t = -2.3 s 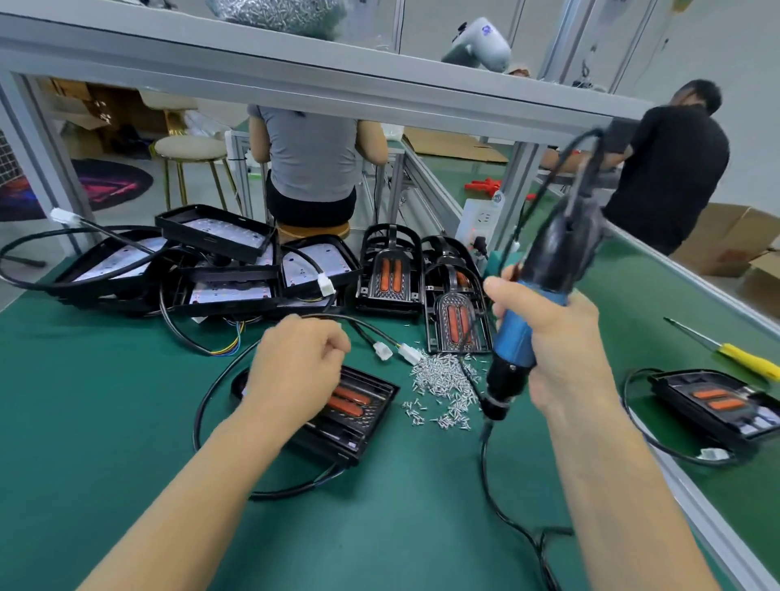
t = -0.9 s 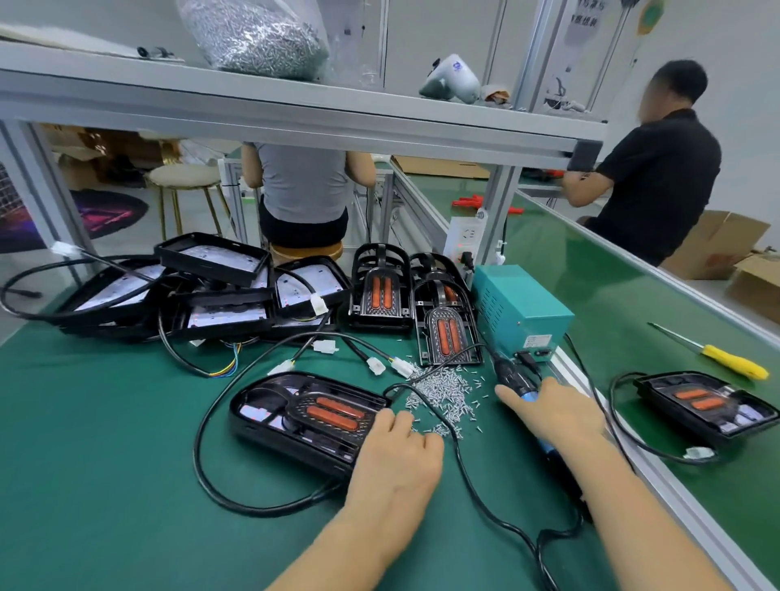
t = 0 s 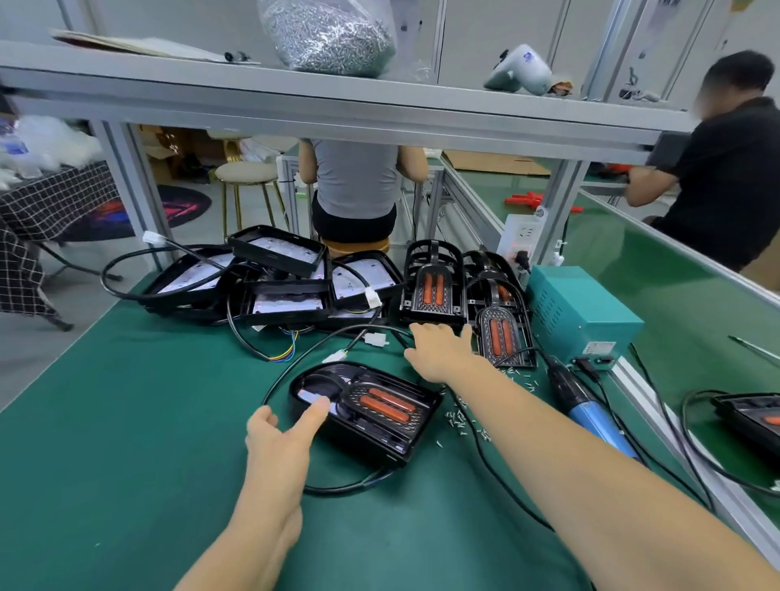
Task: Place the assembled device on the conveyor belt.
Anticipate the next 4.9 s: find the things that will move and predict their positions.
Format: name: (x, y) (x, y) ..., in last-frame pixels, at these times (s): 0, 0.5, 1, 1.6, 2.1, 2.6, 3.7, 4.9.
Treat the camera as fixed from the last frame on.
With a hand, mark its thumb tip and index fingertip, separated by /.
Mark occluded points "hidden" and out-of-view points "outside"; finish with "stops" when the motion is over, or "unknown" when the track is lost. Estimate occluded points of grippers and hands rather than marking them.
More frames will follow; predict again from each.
assembled black lamp with orange strips: (366, 409) (363, 411) (355, 403) (360, 336) (424, 320) (638, 329) outside outside
left hand: (325, 396)/(272, 402) (359, 425)/(347, 409) (337, 408)/(329, 380) (251, 346)/(212, 351) (395, 300)/(349, 274) (568, 299)/(559, 252) outside (612, 422)/(628, 374)
right hand: (410, 347)/(414, 333) (375, 324)/(376, 319) (369, 368)/(362, 335) (404, 315)/(399, 274) (469, 312)/(475, 270) (686, 338)/(699, 293) outside (672, 395)/(670, 371)

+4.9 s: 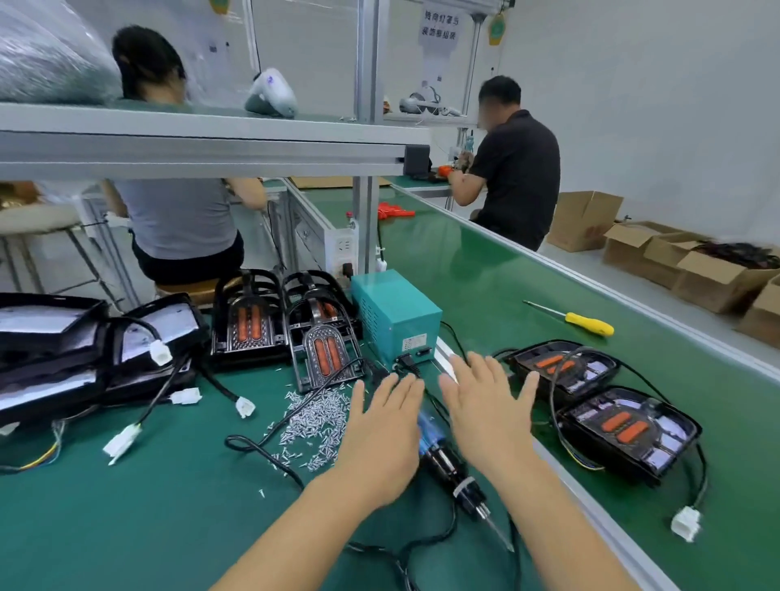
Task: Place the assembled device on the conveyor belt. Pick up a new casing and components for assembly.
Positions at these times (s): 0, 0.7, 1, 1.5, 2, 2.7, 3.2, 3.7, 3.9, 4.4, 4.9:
black casing with white LED board: (43, 322) (43, 322) (43, 322) (28, 326) (88, 324) (181, 436) (166, 518) (173, 521) (175, 520) (173, 526) (171, 527)
left hand: (410, 413)/(417, 363) (127, 418)/(121, 366) (27, 361)/(9, 296) outside (56, 380)/(72, 381) (45, 533)/(66, 483) (90, 504)/(89, 473) (89, 506)/(71, 474) (78, 507)/(68, 473) (76, 507)/(72, 479) (77, 512)/(72, 482)
right hand: (450, 372)/(452, 350) (168, 393)/(183, 355) (95, 374)/(115, 339) (51, 363)/(70, 359) (93, 322)/(79, 322) (182, 423)/(172, 424) (172, 471)/(206, 475) (195, 405)/(195, 410) (263, 349)/(276, 348) (268, 325)/(282, 323) (233, 328)/(253, 302)

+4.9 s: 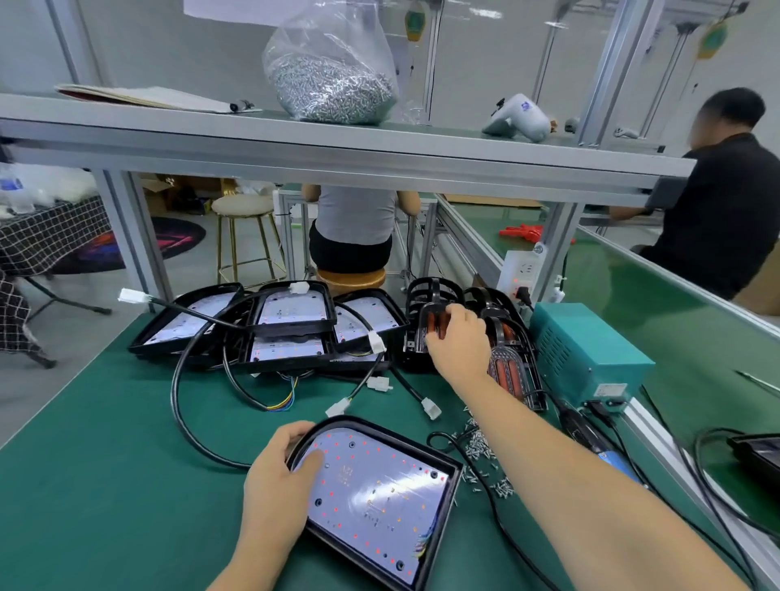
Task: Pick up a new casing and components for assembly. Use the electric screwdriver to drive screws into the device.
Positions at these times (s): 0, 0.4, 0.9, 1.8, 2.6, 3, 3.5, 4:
blue and black electric screwdriver: (617, 467) (617, 467) (617, 467) (617, 467) (618, 490) (626, 481) (596, 433) (592, 405)
black insert frame with orange strips: (434, 319) (435, 302) (374, 426) (368, 498) (388, 490) stops
left hand: (317, 458)/(321, 433) (312, 451)/(320, 428) (302, 433)/(313, 421) (317, 451)/(331, 419) (483, 435)/(493, 449) (468, 443)/(481, 459) (471, 418)/(485, 428) (413, 439)/(416, 431)
right hand: (432, 331)/(449, 311) (418, 321)/(455, 295) (382, 467)/(383, 384) (361, 525)/(376, 450) (589, 487)/(616, 471) (593, 484)/(618, 465) (542, 429)/(544, 413) (544, 353)/(547, 338)

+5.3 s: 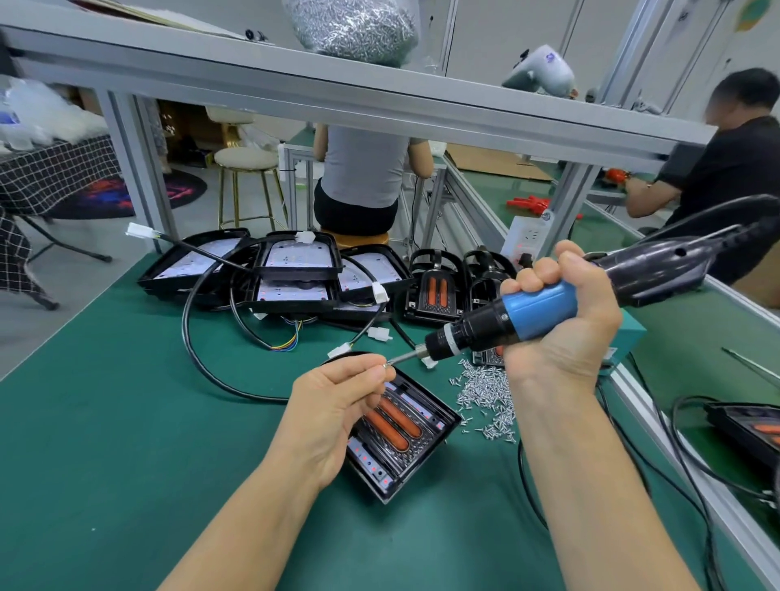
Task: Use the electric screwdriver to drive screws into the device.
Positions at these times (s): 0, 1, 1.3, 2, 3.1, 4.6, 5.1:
blue and black electric screwdriver: (545, 308) (530, 305) (489, 309) (444, 305) (419, 294) (619, 336) (653, 347)
small silver screw: (388, 363) (384, 357) (379, 371) (362, 378) hidden hidden hidden
left hand: (385, 374)/(388, 365) (341, 345)/(328, 322) (326, 362)/(306, 365) (348, 405)/(338, 386) (348, 403)/(344, 379) (461, 377)/(469, 383) (460, 391)/(471, 399)
right hand: (550, 258)/(557, 251) (536, 268)/(545, 263) (484, 279)/(500, 268) (441, 282)/(456, 267) (407, 282)/(416, 272) (605, 292)/(624, 297) (627, 304)/(646, 307)

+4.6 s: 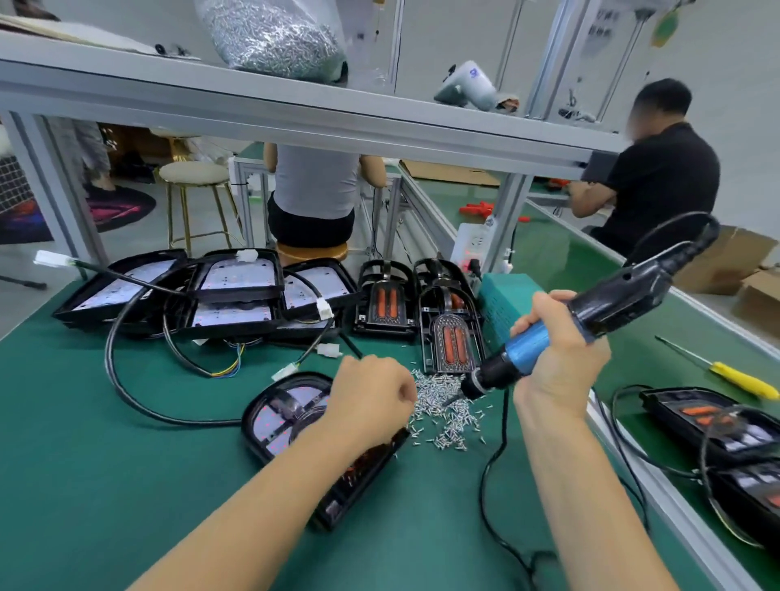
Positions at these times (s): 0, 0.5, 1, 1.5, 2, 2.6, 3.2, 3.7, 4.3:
blue and black electric screwdriver: (539, 342) (562, 351) (551, 350) (553, 352) (566, 351) (530, 335) (516, 341) (482, 362) (464, 366)
black insert frame with orange strips: (316, 429) (316, 429) (316, 429) (316, 429) (316, 429) (316, 429) (316, 429) (325, 438) (332, 436)
small silver screw: hidden hidden hidden hidden hidden (360, 396) (364, 402) (387, 431) hidden
left hand: (409, 389)/(418, 394) (412, 402)/(422, 410) (407, 405)/(419, 410) (401, 407)/(413, 407) (407, 370)/(412, 371) (359, 408)/(368, 404) (364, 415)/(371, 412) (367, 413)/(377, 421) (376, 415)/(385, 420)
right hand: (534, 297)/(551, 301) (554, 307)/(572, 309) (542, 305)/(560, 308) (545, 306)/(563, 309) (562, 303)/(579, 308) (541, 282)/(550, 287) (519, 289)/(533, 293) (463, 320)/(483, 315) (444, 330)/(457, 325)

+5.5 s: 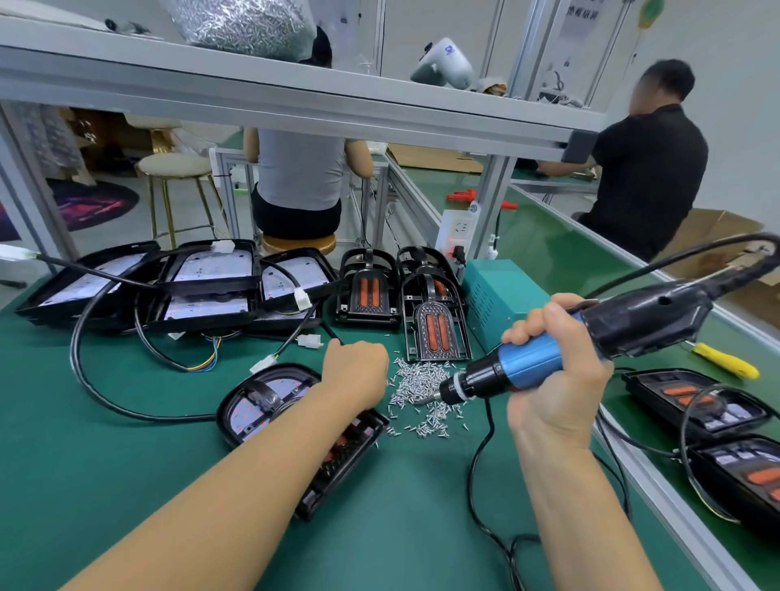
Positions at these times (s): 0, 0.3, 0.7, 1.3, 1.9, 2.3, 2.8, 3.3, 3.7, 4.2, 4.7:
blue and black electric screwdriver: (542, 357) (549, 357) (550, 355) (500, 348) (455, 349) (436, 344) (310, 345) (277, 353) (356, 348) (504, 351) (519, 352)
black insert frame with orange strips: (302, 429) (302, 429) (302, 429) (302, 429) (302, 429) (302, 429) (310, 433) (306, 436) (313, 420) (305, 411) (305, 411)
small silver screw: hidden hidden hidden (330, 416) (292, 429) (276, 430) (208, 442) hidden hidden hidden hidden
left hand: (364, 366)/(373, 382) (365, 370)/(375, 377) (382, 361)/(386, 374) (323, 424)/(329, 434) (295, 431)/(294, 438) (261, 427)/(259, 437) (230, 441)/(226, 449) (228, 443)/(228, 448) (239, 408)/(244, 414) (378, 370)/(381, 384) (379, 377)/(387, 387)
right hand: (536, 310)/(553, 306) (543, 311)/(560, 306) (552, 306)/(567, 303) (514, 300)/(511, 302) (463, 297)/(463, 296) (441, 295)/(443, 291) (288, 306)/(301, 295) (252, 310)/(261, 300) (332, 307)/(354, 294) (497, 303)/(517, 302) (511, 306)/(529, 303)

